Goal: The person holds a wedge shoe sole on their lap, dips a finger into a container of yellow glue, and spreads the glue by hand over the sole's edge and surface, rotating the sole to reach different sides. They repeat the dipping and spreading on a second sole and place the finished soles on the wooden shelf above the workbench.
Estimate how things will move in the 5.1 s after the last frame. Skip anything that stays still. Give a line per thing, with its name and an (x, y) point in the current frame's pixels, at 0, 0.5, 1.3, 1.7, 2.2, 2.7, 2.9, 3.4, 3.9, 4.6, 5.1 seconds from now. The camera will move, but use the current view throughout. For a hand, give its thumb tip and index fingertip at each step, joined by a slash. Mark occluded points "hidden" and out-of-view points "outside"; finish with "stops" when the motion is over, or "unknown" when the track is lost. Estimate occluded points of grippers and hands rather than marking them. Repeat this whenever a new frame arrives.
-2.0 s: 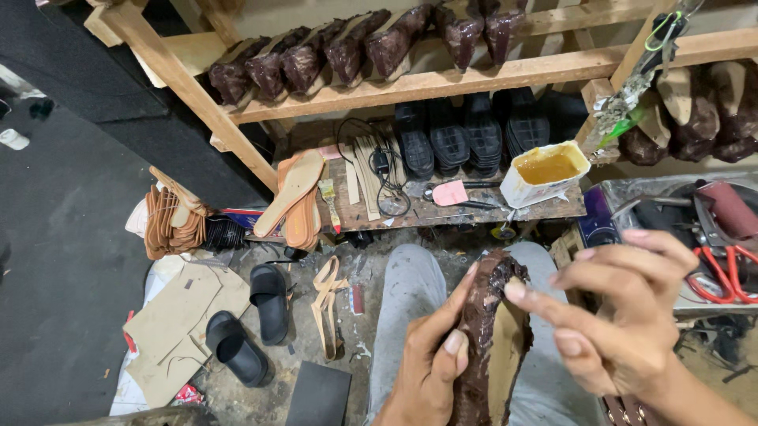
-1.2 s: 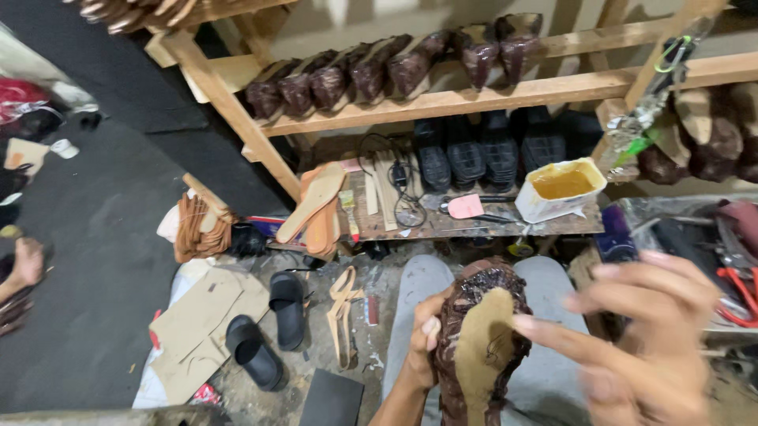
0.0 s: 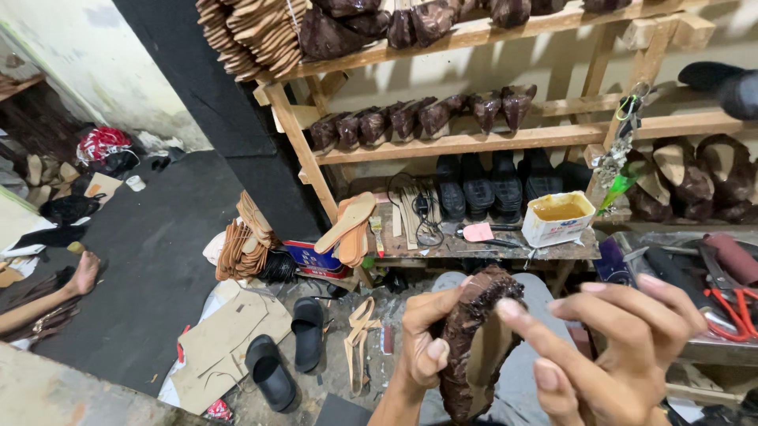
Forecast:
brown lace shoe with tan sole: (477, 343) (478, 372) (446, 371) (452, 348) (471, 310) (490, 293) (493, 294) (500, 287) (469, 297) (485, 288) (496, 278)
left hand: (444, 347)/(474, 282) (434, 370)/(482, 305) (390, 324)/(496, 341) (392, 311)/(476, 295) (425, 258)/(467, 251) (450, 267)/(473, 254) (460, 275)/(476, 258) (474, 265)/(483, 242) (436, 283)/(459, 277) (458, 275)/(463, 265) (469, 281)/(473, 259)
right hand: (537, 355)/(519, 303) (540, 399)/(515, 341) outside/(746, 396) (685, 407)/(684, 361) (601, 270)/(613, 228) (550, 235)/(529, 213) (526, 227)/(506, 206) (520, 234)/(505, 215) (582, 231)/(566, 206) (567, 224)/(553, 214) (525, 249)/(501, 214)

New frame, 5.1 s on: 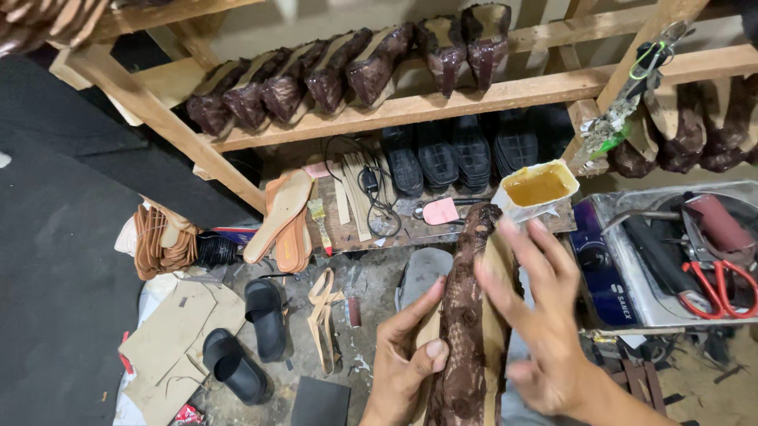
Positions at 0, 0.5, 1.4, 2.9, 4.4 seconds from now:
brown lace shoe with tan sole: (474, 325) (481, 337) (482, 342) (477, 344) (448, 310)
left hand: (443, 347)/(441, 287) (447, 358)/(452, 293) (444, 343)/(458, 289) (443, 345)/(455, 290) (457, 331)/(422, 267)
right hand: (525, 363)/(481, 268) (554, 363)/(512, 285) (538, 384)/(498, 316) (533, 374)/(494, 323) (553, 202)/(530, 184)

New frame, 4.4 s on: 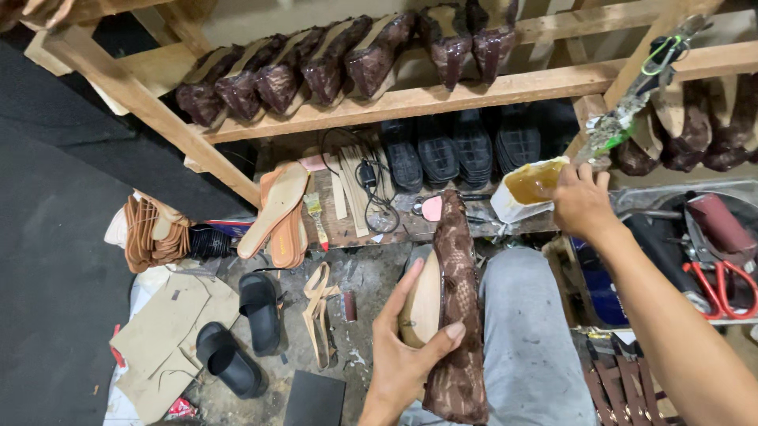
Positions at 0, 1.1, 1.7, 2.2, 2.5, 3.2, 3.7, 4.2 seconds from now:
brown lace shoe with tan sole: (448, 310) (478, 337) (483, 344) stops
left hand: (457, 333)/(421, 266) (436, 378)/(452, 290) (436, 368)/(462, 293) (442, 363)/(470, 290) (445, 351)/(466, 286) (443, 347)/(457, 286) (441, 356)/(462, 289) (438, 365)/(465, 295)
right hand: (555, 200)/(531, 181) (549, 372)/(515, 295) (543, 385)/(505, 321) (536, 400)/(498, 335) (531, 409)/(491, 344) (525, 415)/(494, 364) (533, 384)/(501, 342) (535, 368)/(502, 322)

